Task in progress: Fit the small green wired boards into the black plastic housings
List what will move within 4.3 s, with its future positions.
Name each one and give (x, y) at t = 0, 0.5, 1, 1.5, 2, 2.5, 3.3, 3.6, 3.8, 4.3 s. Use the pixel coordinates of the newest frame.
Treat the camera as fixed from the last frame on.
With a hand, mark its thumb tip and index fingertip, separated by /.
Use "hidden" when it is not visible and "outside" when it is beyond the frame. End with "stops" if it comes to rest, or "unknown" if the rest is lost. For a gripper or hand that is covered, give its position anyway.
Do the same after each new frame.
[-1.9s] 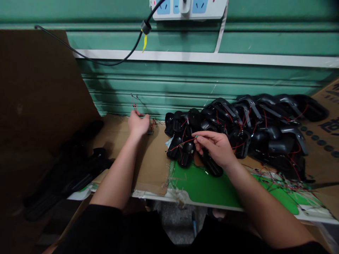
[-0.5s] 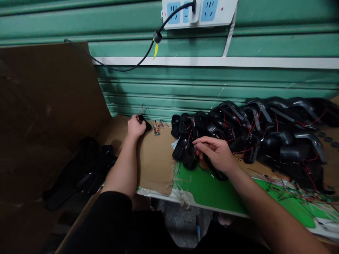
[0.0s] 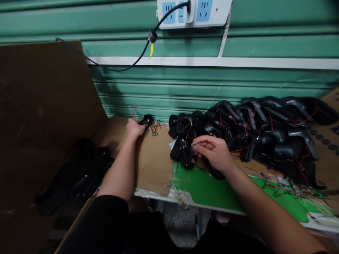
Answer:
black plastic housing: (146, 121) (161, 118) (184, 134) (190, 134) (192, 136) (193, 136) (196, 137) (193, 138) (192, 138) (192, 135)
small green wired board: (193, 147) (198, 145) (197, 140) (199, 137) (197, 137) (197, 138) (198, 140) (195, 145) (194, 145) (198, 140)
small green wired board: (144, 119) (153, 119) (174, 132) (179, 137) stops
small green wired board: (143, 119) (152, 119) (173, 132) (178, 137) stops
left hand: (147, 125)/(135, 121) (168, 115)/(162, 117) (193, 137)/(181, 132) (201, 144)/(187, 134) (200, 144)/(182, 137) (198, 146)/(183, 138) (199, 145)/(184, 139) (192, 142)/(181, 138) (193, 142)/(181, 137) (202, 144)/(187, 137)
right hand: (193, 148)/(193, 145) (197, 148)/(196, 144) (198, 143)/(196, 138) (198, 137)/(200, 133) (198, 139)/(198, 135) (196, 139)/(202, 137) (196, 140)/(200, 141) (194, 148)/(199, 152) (194, 151)/(196, 154) (200, 139)/(201, 142)

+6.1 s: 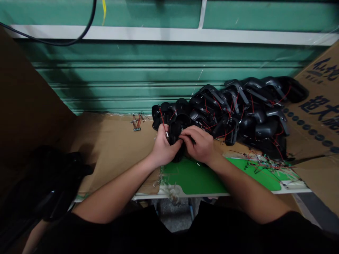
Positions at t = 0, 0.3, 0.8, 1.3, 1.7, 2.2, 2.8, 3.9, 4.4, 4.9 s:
black plastic housing: (179, 129) (179, 130) (178, 130) (177, 128) (178, 130) (178, 130) (169, 123) (182, 102) stops
small green wired board: (167, 134) (167, 135) (167, 136) (165, 133) (166, 135) (165, 130) (158, 128) (164, 123) (177, 127) (180, 127)
small green wired board: (166, 134) (166, 135) (166, 136) (164, 133) (164, 135) (164, 130) (157, 128) (162, 124) (176, 127) (178, 127)
left hand: (185, 140)/(171, 131) (185, 141)/(171, 133) (184, 142)/(173, 132) (182, 139)/(168, 130) (181, 141)/(169, 132) (183, 141)/(169, 132) (175, 127)/(165, 123) (163, 117)/(170, 120) (176, 124)/(175, 127) (180, 129)/(177, 132)
right hand: (183, 136)/(181, 136) (183, 138)/(180, 138) (182, 139)/(179, 138) (183, 138)/(179, 135) (184, 139)/(179, 137) (179, 136)/(190, 129) (174, 139)/(179, 127) (183, 111)/(184, 105) (177, 130)/(177, 130) (180, 129)/(181, 132)

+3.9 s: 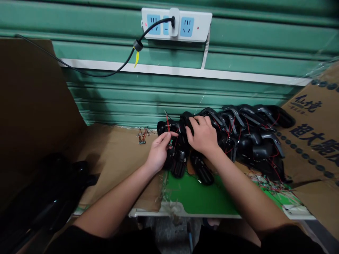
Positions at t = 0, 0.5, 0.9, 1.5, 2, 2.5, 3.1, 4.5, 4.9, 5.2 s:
small green wired board: (171, 139) (183, 143) (185, 143) (186, 144) (186, 149) (184, 151) (191, 145) (195, 142) (185, 153) (182, 157)
small green wired board: (169, 139) (181, 143) (183, 143) (184, 145) (174, 135) (171, 140) (176, 144) (153, 128) (144, 153) (144, 161)
left hand: (171, 134)/(176, 136) (182, 140)/(181, 143) (186, 145)/(182, 148) (186, 147)/(183, 149) (171, 137)/(168, 143) (175, 138)/(172, 140) (182, 148)/(176, 141) (157, 128)/(151, 123) (140, 154)/(137, 148) (85, 185)/(37, 191)
right hand: (188, 129)/(189, 124) (183, 146)/(182, 146) (185, 145)/(185, 148) (185, 147)/(186, 152) (184, 151)/(190, 157) (184, 153)/(184, 150) (192, 145)/(193, 143) (188, 150)/(188, 136) (185, 155)/(185, 150) (182, 158)/(184, 158)

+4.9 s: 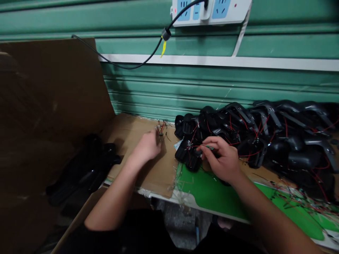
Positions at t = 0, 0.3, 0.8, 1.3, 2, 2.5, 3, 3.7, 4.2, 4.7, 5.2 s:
small green wired board: (202, 147) (198, 149) (196, 154) (193, 157) (196, 149) (197, 147) (198, 147) (203, 144) (202, 139) (201, 140) (201, 144)
small green wired board: (160, 142) (160, 149) stops
black plastic housing: hidden (108, 154) (119, 150) (132, 141) (156, 139) (158, 138) (156, 128) (186, 129) (194, 136) (196, 139) (197, 140)
black plastic housing: hidden (92, 146) (96, 141) (115, 124) (146, 119) stops
black plastic housing: hidden hidden (103, 153) (121, 134) (142, 129) (140, 126) stops
black plastic housing: hidden hidden (95, 166) (113, 147) (132, 132) stops
left hand: (157, 142)/(155, 136) (113, 161)/(82, 159) (111, 152)/(81, 146) (134, 138)/(124, 126) (160, 143)/(152, 139) (162, 145)/(157, 142) (161, 135)/(158, 136) (200, 128)/(194, 131) (207, 148)/(195, 136) (205, 149)/(196, 136) (202, 152)/(197, 137)
right hand: (202, 148)/(202, 143) (198, 151)/(200, 151) (194, 156)/(196, 156) (192, 159)/(193, 157) (196, 153)/(193, 150) (197, 151)/(194, 146) (197, 150)/(196, 145) (202, 147)/(202, 142) (203, 142)/(203, 138) (203, 142)/(200, 139) (199, 145)/(204, 139)

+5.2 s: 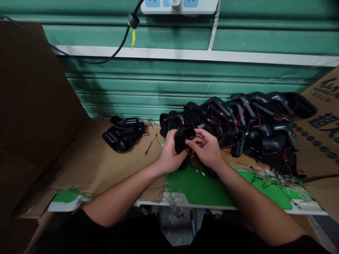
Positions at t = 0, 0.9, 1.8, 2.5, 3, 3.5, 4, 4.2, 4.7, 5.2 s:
left hand: (189, 150)/(182, 135) (182, 147)/(179, 134) (195, 151)/(184, 139) (194, 154)/(182, 139) (192, 145)/(186, 138) (188, 143)/(185, 135) (190, 145)/(184, 135) (191, 152)/(184, 137) (189, 154)/(184, 139) (187, 154)/(183, 139)
right hand: (185, 144)/(189, 137) (185, 150)/(189, 152) (187, 144)/(187, 146) (187, 145)/(186, 145) (191, 142)/(189, 143) (189, 145)/(187, 143) (188, 145)/(186, 143) (189, 146)/(186, 144) (189, 148)/(185, 145) (189, 147)/(184, 145)

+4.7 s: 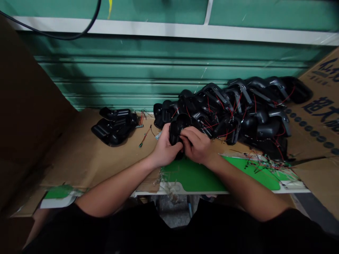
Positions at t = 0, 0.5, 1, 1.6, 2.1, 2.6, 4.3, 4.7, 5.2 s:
small green wired board: (140, 145) (140, 145) (140, 145) (140, 145) hidden hidden hidden (149, 117) (175, 124)
black plastic housing: (179, 128) (178, 128) (179, 128) (182, 113) (189, 98) (191, 95) stops
black plastic housing: (122, 131) (122, 131) (122, 131) (122, 131) (117, 132) (116, 133) (178, 119) (177, 119) (168, 131)
left hand: (184, 144)/(178, 129) (182, 144)/(178, 129) (182, 144)/(178, 126) (175, 139)/(169, 118) (143, 117)/(136, 110) (138, 119)/(129, 114) (147, 139)/(142, 135) (152, 115)/(148, 116) (173, 123)/(171, 122)
right hand: (184, 138)/(179, 135) (184, 138)/(178, 136) (179, 134)/(188, 128) (190, 121)/(193, 112) (189, 97)/(190, 94) (188, 122)/(187, 113) (183, 130)/(182, 126) (181, 129)/(179, 126) (179, 136)/(179, 129)

